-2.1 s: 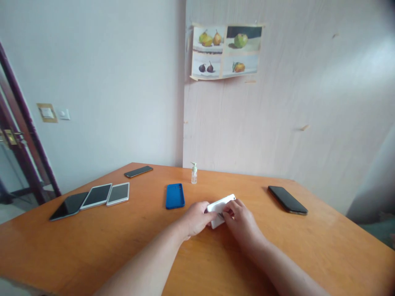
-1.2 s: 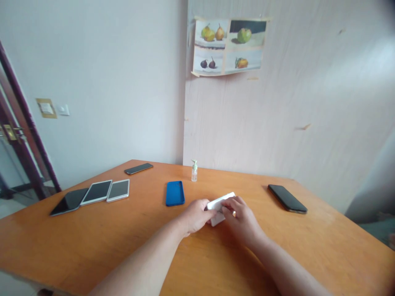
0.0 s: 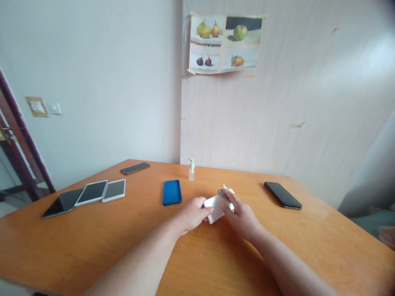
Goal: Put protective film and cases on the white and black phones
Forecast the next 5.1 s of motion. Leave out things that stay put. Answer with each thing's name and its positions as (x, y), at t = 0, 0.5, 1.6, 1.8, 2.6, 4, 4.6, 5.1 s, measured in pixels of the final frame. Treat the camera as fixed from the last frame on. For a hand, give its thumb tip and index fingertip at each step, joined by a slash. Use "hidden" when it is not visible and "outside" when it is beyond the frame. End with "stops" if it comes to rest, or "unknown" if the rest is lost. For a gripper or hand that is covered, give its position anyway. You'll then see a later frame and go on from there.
small crumpled cleaning wipe: (222, 194) (220, 193) (222, 196) (230, 194) (240, 206) (229, 203) (218, 213) (241, 204)
left hand: (215, 211)/(215, 211) (216, 210)/(215, 210) (218, 211)/(217, 214) (218, 214)/(215, 216) (216, 213)/(212, 215) (219, 228)/(213, 212) stops
right hand: (223, 206)/(221, 191) (221, 207)/(217, 194) (219, 210)/(212, 194) (230, 201)/(226, 188) (246, 193)/(242, 187) (233, 205)/(233, 208) (223, 211)/(224, 214) (245, 201)/(242, 200)

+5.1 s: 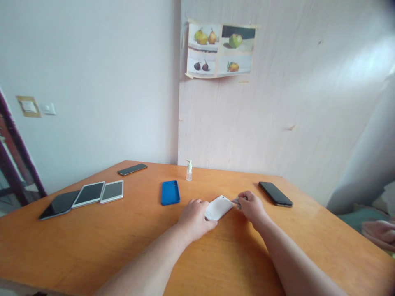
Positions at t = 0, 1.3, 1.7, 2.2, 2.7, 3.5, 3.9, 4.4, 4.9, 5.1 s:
white smartphone: (218, 208) (221, 201) (223, 197) stops
blue phone case: (170, 192) (170, 192) (170, 192) (168, 189) (190, 196) (217, 288) (219, 283) outside outside outside
small crumpled cleaning wipe: (236, 203) (224, 229) (228, 222) (232, 216) (223, 223) outside outside (242, 276) (235, 269) (228, 273)
left hand: (216, 224)/(210, 212) (216, 205)/(218, 206) (209, 203)/(208, 201) (185, 200)/(180, 194) (194, 210)/(198, 200) outside/(201, 251) outside/(203, 254) outside/(211, 255) outside/(207, 256) outside/(205, 257)
right hand: (241, 200)/(238, 200) (218, 216)/(219, 208) (226, 209)/(224, 204) (230, 203)/(228, 200) (217, 203)/(218, 215) outside outside (252, 288)/(246, 272) (243, 273)/(241, 274) (234, 290)/(231, 263)

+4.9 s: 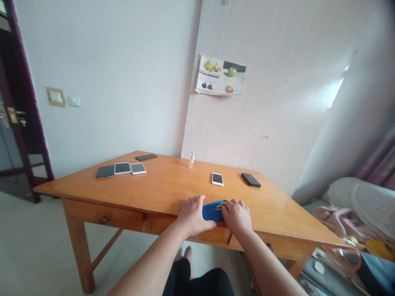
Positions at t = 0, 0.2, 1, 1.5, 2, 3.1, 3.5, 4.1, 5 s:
blue phone case: (214, 211) (214, 213) (211, 212) (218, 209) (213, 212) (212, 214) (210, 214) (208, 219) (213, 210)
small crumpled cleaning wipe: (220, 206) (216, 207) (217, 204) (208, 208) (213, 205) (222, 204) (214, 205) (218, 204) (224, 202)
right hand: (224, 206)/(224, 210) (219, 210)/(218, 205) (214, 211)/(211, 207) (211, 211)/(208, 208) (215, 214)/(211, 210) (222, 202)/(224, 207) (216, 203)/(219, 207) (210, 215)/(207, 219) (230, 206)/(228, 207)

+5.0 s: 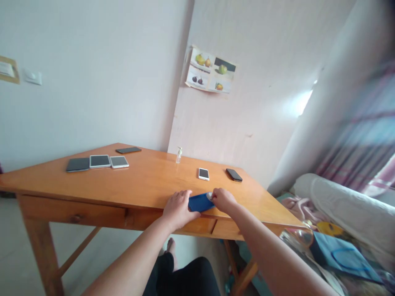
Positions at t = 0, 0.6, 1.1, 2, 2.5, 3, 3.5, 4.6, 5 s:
blue phone case: (200, 203) (196, 202) (198, 200) (197, 200) (203, 199) (203, 198) (206, 198) (199, 194) (198, 196)
small crumpled cleaning wipe: (210, 196) (208, 193) (204, 193) (210, 195) (201, 199) (200, 198) (224, 197) (215, 196) (214, 199)
left hand: (197, 214)/(192, 195) (194, 209)/(192, 194) (194, 207)/(192, 196) (193, 207)/(191, 193) (191, 207)/(190, 193) (194, 208)/(191, 194) (197, 202)/(194, 202) (191, 184)/(188, 191) (196, 200)/(189, 190)
right hand: (215, 199)/(213, 200) (203, 198)/(202, 202) (199, 200)/(197, 198) (202, 199)/(202, 197) (200, 205)/(199, 203) (201, 206)/(198, 208) (226, 198)/(223, 195) (219, 200)/(216, 197) (219, 201)/(216, 200)

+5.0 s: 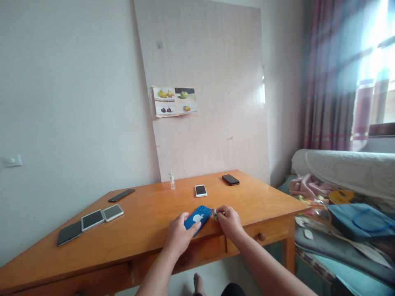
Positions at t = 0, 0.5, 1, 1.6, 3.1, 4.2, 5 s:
small crumpled cleaning wipe: (215, 215) (195, 222) (194, 227) (204, 213) (200, 218) (193, 229) (210, 215)
left hand: (196, 223)/(188, 215) (199, 237)/(188, 215) stops
right hand: (220, 215)/(217, 215) (203, 222)/(198, 222) (198, 231)/(199, 237) (205, 210)/(205, 214) (203, 215)/(201, 217) (200, 226)/(198, 229) (210, 224)/(208, 219)

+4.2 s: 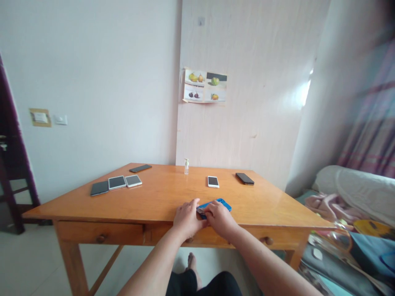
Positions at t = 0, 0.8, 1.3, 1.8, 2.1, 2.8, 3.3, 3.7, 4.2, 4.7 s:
small crumpled cleaning wipe: (202, 213) (222, 204) (223, 205) (219, 206) (204, 211) (213, 201) (202, 216) (202, 216) (203, 214) (207, 210)
right hand: (210, 212)/(207, 214) (221, 212)/(218, 208) (222, 213)/(220, 206) (218, 214)/(217, 208) (211, 219)/(206, 213) (211, 208)/(209, 204) (206, 220)/(200, 216) (207, 221)/(202, 217) (208, 220)/(203, 215) (210, 214)/(206, 212)

